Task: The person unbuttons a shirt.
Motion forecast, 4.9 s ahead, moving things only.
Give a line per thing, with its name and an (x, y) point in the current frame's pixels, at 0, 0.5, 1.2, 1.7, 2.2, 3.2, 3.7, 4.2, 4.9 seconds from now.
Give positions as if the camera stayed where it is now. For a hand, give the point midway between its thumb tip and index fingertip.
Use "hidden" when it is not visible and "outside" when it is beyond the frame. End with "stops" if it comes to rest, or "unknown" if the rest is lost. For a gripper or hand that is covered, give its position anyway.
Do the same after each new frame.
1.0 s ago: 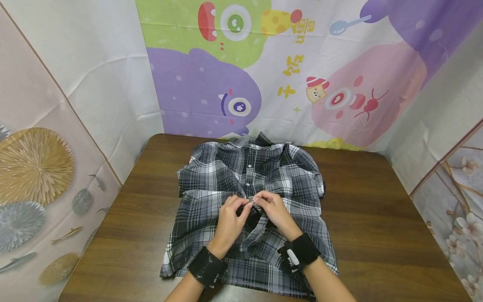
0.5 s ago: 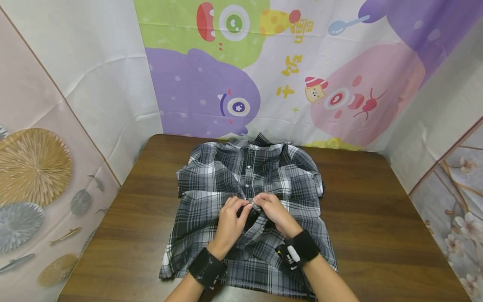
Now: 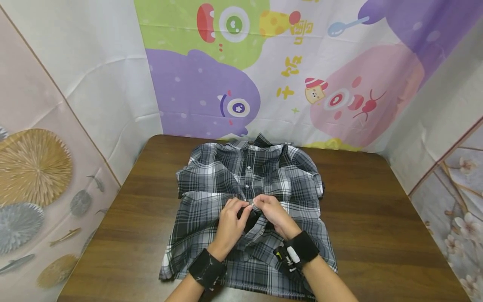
left hand: (248, 203) (248, 204) (249, 203) (245, 204) (235, 212) (222, 224) stops
right hand: (250, 200) (248, 200) (249, 198) (254, 198) (265, 205) (276, 224) (260, 209) (246, 210) (245, 209)

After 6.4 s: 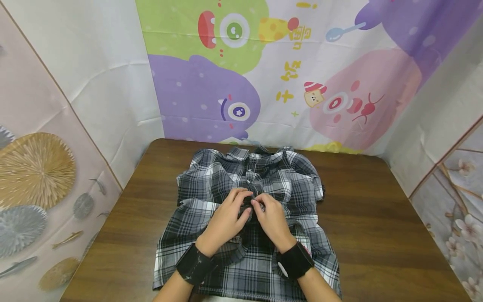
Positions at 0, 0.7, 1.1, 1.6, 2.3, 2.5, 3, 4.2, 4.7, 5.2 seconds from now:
left hand: (248, 199) (252, 200) (251, 202) (251, 203) (252, 201) (252, 201) (252, 201) (242, 217) (240, 227) (239, 232)
right hand: (251, 199) (255, 197) (255, 197) (255, 197) (255, 197) (256, 198) (257, 199) (274, 216) (273, 222) (271, 222)

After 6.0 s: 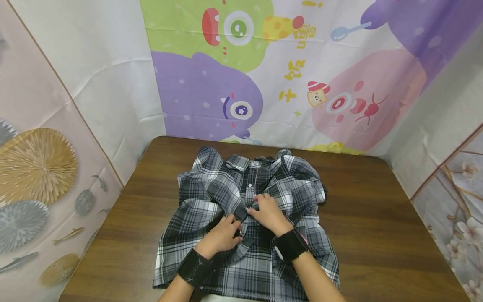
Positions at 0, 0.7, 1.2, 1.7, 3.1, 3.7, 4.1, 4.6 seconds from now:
left hand: (239, 232) (239, 232) (239, 231) (240, 229) (252, 191) (250, 194) stops
right hand: (249, 202) (245, 207) (249, 206) (247, 202) (255, 192) stops

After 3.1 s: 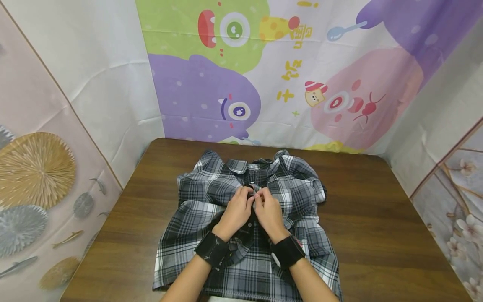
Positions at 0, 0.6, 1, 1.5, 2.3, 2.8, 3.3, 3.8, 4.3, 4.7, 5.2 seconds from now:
left hand: (251, 191) (249, 195) (248, 196) (249, 196) (251, 197) (251, 197) (252, 197) (251, 198) (250, 197) (248, 198) (246, 201)
right hand: (254, 193) (253, 194) (254, 194) (254, 195) (256, 194) (256, 194) (256, 195) (257, 196) (260, 195) (264, 195) (270, 200)

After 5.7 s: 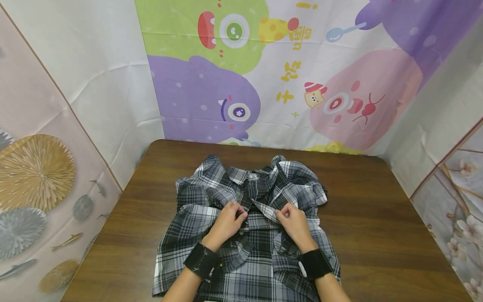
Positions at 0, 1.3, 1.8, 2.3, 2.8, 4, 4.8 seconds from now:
left hand: (243, 210) (244, 215) (246, 215) (246, 214) (246, 214) (249, 190) (250, 195)
right hand: (275, 210) (254, 197) (251, 201) (253, 200) (251, 195) (255, 186) (253, 191)

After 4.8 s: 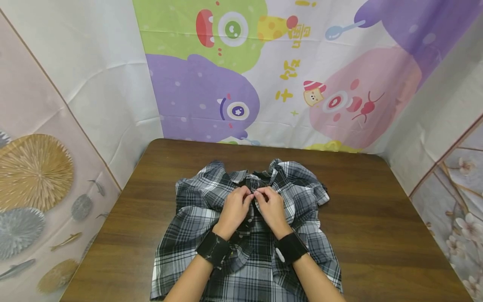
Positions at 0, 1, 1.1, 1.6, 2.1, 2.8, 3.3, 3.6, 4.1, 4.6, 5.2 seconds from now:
left hand: (249, 194) (250, 195) (251, 195) (251, 196) (249, 195) (248, 196) (244, 201) (241, 205) (241, 209) (243, 209) (245, 210)
right hand: (253, 190) (254, 191) (254, 192) (254, 192) (255, 193) (256, 194) (256, 197) (257, 201) (260, 205) (254, 200) (254, 194)

